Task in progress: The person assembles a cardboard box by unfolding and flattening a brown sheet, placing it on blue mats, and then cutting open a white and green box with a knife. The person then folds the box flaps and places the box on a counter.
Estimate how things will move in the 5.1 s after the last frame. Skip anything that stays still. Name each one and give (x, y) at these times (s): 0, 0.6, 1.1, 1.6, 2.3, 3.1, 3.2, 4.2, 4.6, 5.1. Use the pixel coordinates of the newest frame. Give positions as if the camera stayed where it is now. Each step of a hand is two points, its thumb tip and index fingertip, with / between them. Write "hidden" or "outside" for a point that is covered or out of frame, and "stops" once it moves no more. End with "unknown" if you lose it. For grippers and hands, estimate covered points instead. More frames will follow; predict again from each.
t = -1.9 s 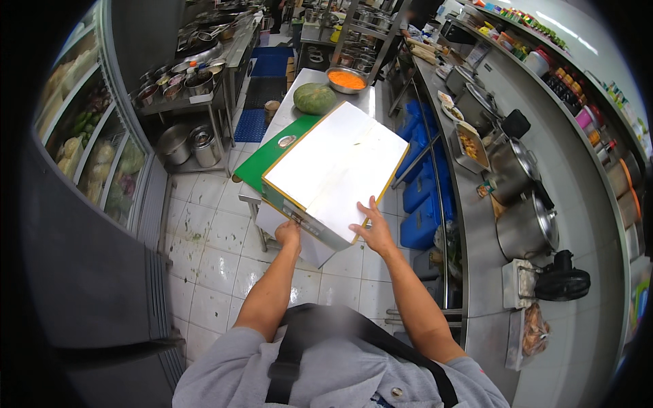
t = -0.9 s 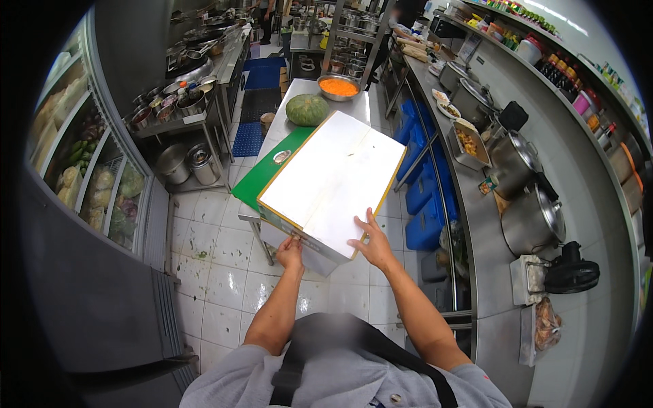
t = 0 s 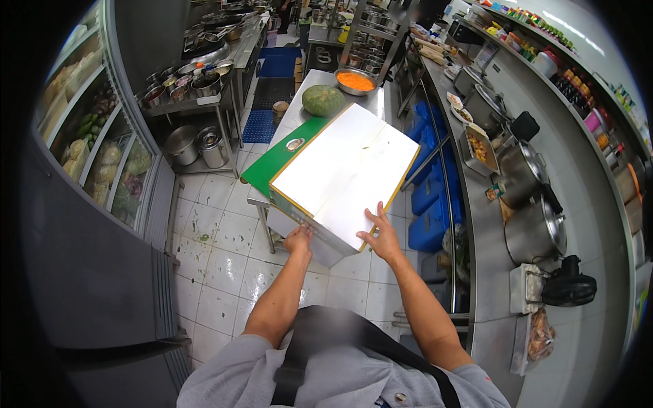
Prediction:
left hand: (305, 224)/(305, 226) (306, 224)/(306, 225) (303, 222)/(303, 222) (310, 232)/(310, 230) (313, 230)/(312, 230) (273, 279)/(273, 283) (275, 289)/(274, 292) (370, 373)/(370, 373) (296, 340)/(296, 336) (311, 369)/(304, 368)
right hand: (358, 235)/(367, 211) (358, 234)/(367, 211) (359, 234)/(368, 210) (360, 233)/(369, 209) (361, 233)/(370, 210) (387, 355)/(393, 352) (372, 397)/(377, 397) unknown

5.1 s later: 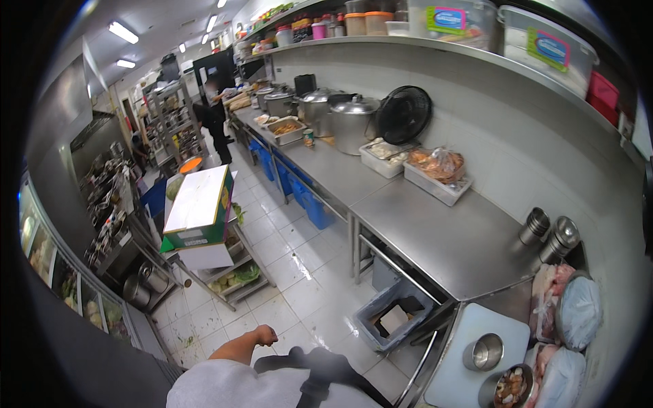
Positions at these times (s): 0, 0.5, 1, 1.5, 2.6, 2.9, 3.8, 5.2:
yellow-handled knife: outside (436, 245) (185, 196) (203, 223) (174, 248) (175, 247) (187, 238) (161, 211)
left hand: (277, 340)/(273, 343) (255, 339)/(255, 343) (236, 363)/(236, 364) (183, 279)/(184, 282) (176, 235)/(173, 226) (175, 234)/(173, 226) (179, 236)/(173, 225) (187, 228)/(187, 221)

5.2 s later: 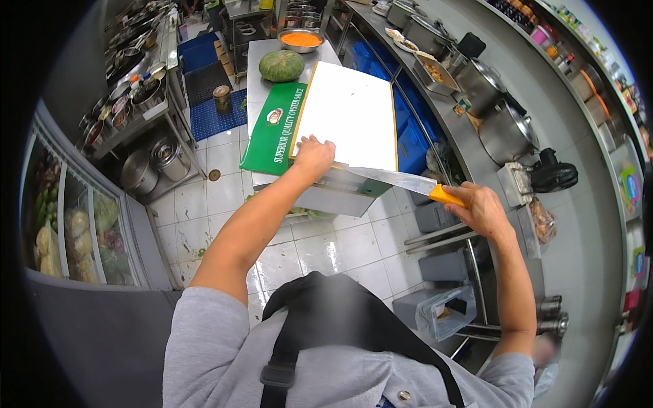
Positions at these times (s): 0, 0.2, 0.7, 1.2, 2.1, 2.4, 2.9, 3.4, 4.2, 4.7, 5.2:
yellow-handled knife: (413, 185) (409, 173) (405, 149) (403, 98) (366, 79) (364, 87) (363, 85) (364, 81) (361, 89) (360, 81) (361, 88)
right hand: (450, 206)/(449, 186) (451, 193)/(449, 173) (446, 153)/(441, 139) (425, 121)/(418, 112) (379, 86)/(376, 88) (378, 93)/(378, 96) (375, 92)/(374, 101) (374, 86)/(371, 92) (373, 102)/(370, 100) (371, 95)/(368, 95) (373, 103)/(372, 102)

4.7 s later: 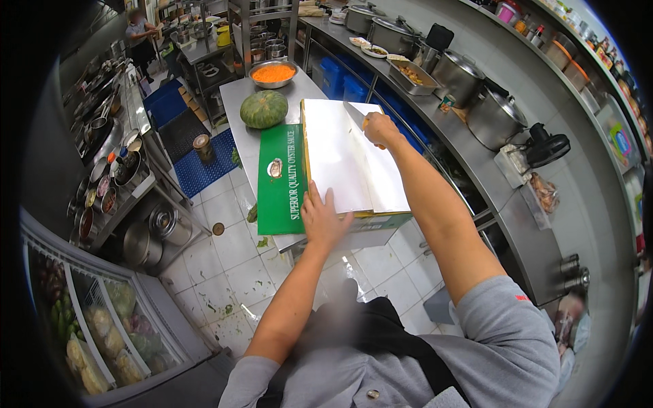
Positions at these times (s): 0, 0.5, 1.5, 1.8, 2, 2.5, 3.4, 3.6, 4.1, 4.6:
yellow-handled knife: (358, 116) (361, 124) (377, 185) (382, 218) (389, 227) (383, 228) (370, 179) (372, 168) (365, 173) (362, 157)
left hand: (347, 212)/(328, 189) (348, 212)/(328, 189) (346, 212)/(327, 189) (347, 212)/(328, 190) (347, 210)/(335, 189) (337, 202)/(339, 188) (333, 203)/(341, 186) (335, 201)/(341, 185) (335, 206)/(342, 186) (330, 199)/(340, 185)
right hand: (373, 129)/(369, 128) (378, 138)/(375, 136) (393, 211)/(391, 202) (395, 252)/(398, 229) (397, 266)/(405, 242) (388, 269)/(399, 245) (371, 225)/(382, 201) (374, 212)/(383, 189) (369, 219)/(377, 194) (362, 200)/(372, 175)

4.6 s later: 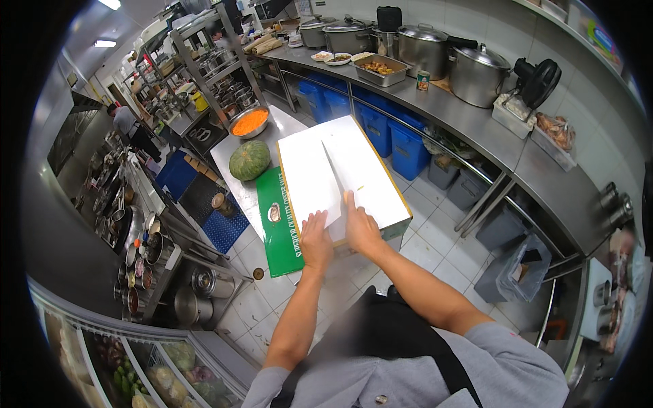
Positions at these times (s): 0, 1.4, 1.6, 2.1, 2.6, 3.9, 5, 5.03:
white and green cardboard box: (340, 187) (341, 179) (338, 187) (328, 203) (322, 252) (332, 157) (340, 165) (340, 165)
yellow-handled knife: (338, 176) (390, 114) (384, 114) (366, 109) (356, 112) (346, 116) (334, 123) (334, 123)
left hand: (320, 227)/(325, 211) (303, 266)/(292, 248) (295, 267)/(278, 260) (296, 276)/(274, 286) (291, 308)/(286, 315) (327, 171)/(312, 166) (317, 183)/(290, 172) (317, 182)/(288, 173)
right hand: (352, 217)/(354, 190) (409, 130)/(407, 121) (408, 124)/(403, 117) (391, 112)/(383, 105) (378, 108)/(369, 105) (367, 111)/(359, 110) (356, 115)/(348, 113) (355, 115)/(348, 113)

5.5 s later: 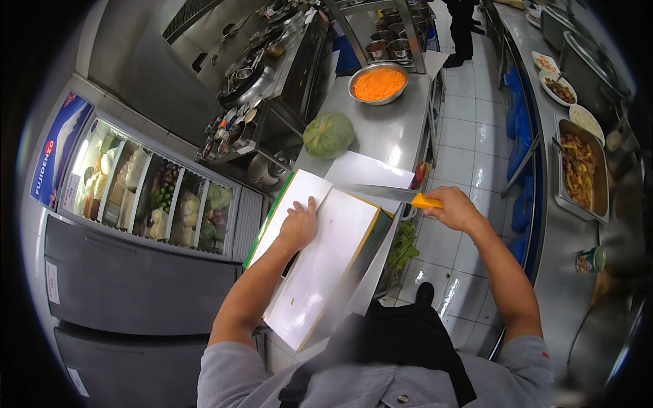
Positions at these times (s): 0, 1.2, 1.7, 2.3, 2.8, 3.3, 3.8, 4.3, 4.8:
white and green cardboard box: (316, 255) (330, 240) (362, 244) (338, 262) (316, 278) (316, 278) (316, 278) (302, 269) (257, 272)
yellow-handled knife: (393, 194) (460, 269) outside hidden outside hidden hidden hidden hidden
left hand: (309, 222)/(306, 197) (307, 163)/(302, 158) (361, 219)/(361, 193) (364, 397)/(376, 393) (343, 366)/(344, 363) (318, 393)/(324, 387) (318, 384)/(324, 379) (268, 284)/(261, 266) (188, 251)/(197, 247)
right hand: (428, 213)/(427, 197) (462, 298)/(455, 292) outside outside unknown

